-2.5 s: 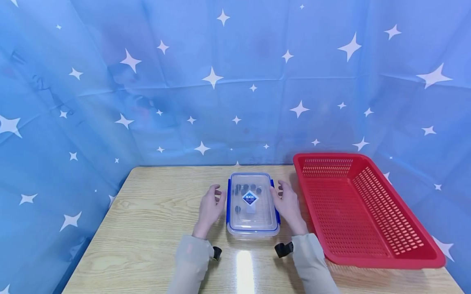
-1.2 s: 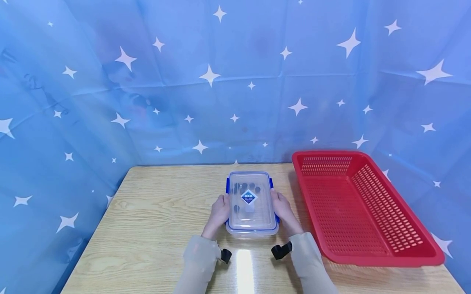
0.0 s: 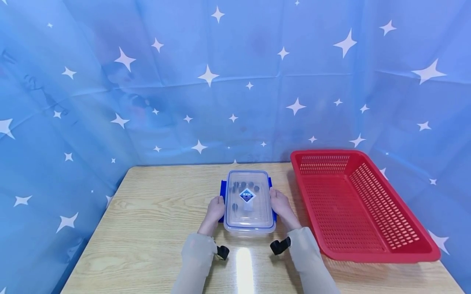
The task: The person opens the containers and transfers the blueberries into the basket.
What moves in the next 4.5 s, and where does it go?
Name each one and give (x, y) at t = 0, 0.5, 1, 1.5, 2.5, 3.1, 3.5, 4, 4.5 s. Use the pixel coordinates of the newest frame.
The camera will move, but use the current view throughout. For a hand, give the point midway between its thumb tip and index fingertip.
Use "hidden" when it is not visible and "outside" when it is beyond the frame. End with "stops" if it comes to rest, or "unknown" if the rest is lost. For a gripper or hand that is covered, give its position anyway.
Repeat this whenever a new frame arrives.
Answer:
clear lid with blue trim: (249, 199) (249, 199) (249, 199) (249, 200) (249, 196) (246, 192) (238, 192) (218, 198) (191, 210)
left hand: (230, 200) (229, 201) (230, 202) (235, 200) (235, 197) (230, 192) (221, 193) (201, 199) (173, 210)
right hand: (277, 190) (279, 193) (280, 203) (277, 195) (277, 193) (275, 188) (266, 189) (247, 194) (222, 207)

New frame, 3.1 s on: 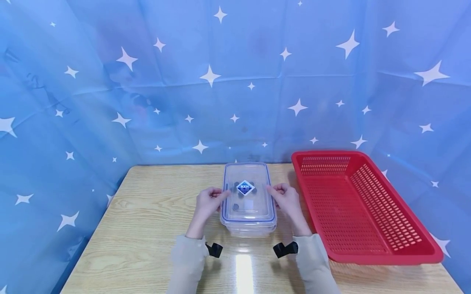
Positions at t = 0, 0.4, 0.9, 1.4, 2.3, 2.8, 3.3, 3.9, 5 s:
clear lid with blue trim: (247, 192) (239, 193) (219, 198) (192, 210) (167, 237) (167, 241) stops
left hand: (231, 193) (222, 193) (202, 200) (174, 210) (149, 237) (150, 241) (149, 241) (165, 217) (225, 205)
right hand: (276, 188) (267, 190) (248, 194) (223, 207) (195, 238) (193, 242) (195, 241) (209, 210) (239, 186)

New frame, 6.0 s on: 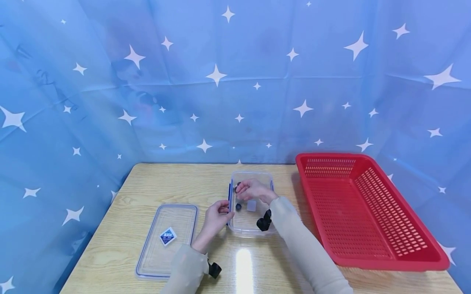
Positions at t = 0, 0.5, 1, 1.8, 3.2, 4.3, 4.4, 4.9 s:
blueberry: (238, 207) (238, 207) (240, 209) (242, 196) (282, 168) (320, 165) (322, 166) (328, 178)
right hand: (243, 196) (243, 204) (244, 207) (247, 194) (289, 166) (329, 164) (330, 166) (336, 177)

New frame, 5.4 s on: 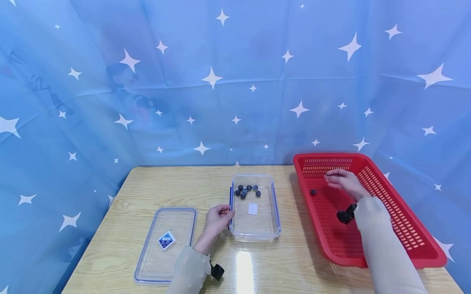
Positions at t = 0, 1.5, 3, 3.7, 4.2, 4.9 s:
right hand: (334, 176) (280, 157) (249, 181) (248, 189) (249, 192) (251, 197)

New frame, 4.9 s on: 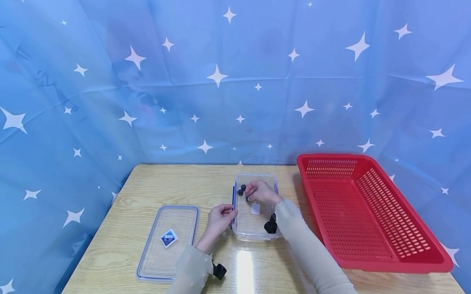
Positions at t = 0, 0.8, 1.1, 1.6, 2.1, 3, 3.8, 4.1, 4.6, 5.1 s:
blueberry: (248, 199) (246, 194) (247, 189) (251, 180) (259, 172) (285, 163) (314, 164) (320, 168) (326, 177) (329, 207)
right hand: (254, 197) (254, 195) (253, 188) (258, 179) (266, 171) (293, 162) (320, 163) (327, 169) (332, 177) (332, 176)

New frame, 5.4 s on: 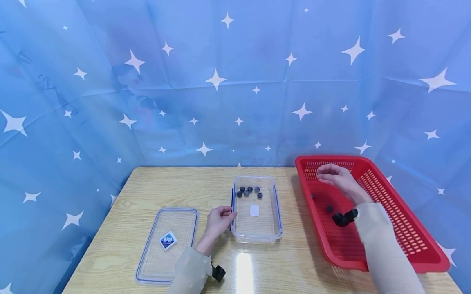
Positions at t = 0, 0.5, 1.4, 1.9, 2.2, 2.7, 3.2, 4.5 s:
right hand: (325, 173) (316, 168) (284, 167) (265, 174) (258, 176) (251, 180) (251, 187) (252, 196)

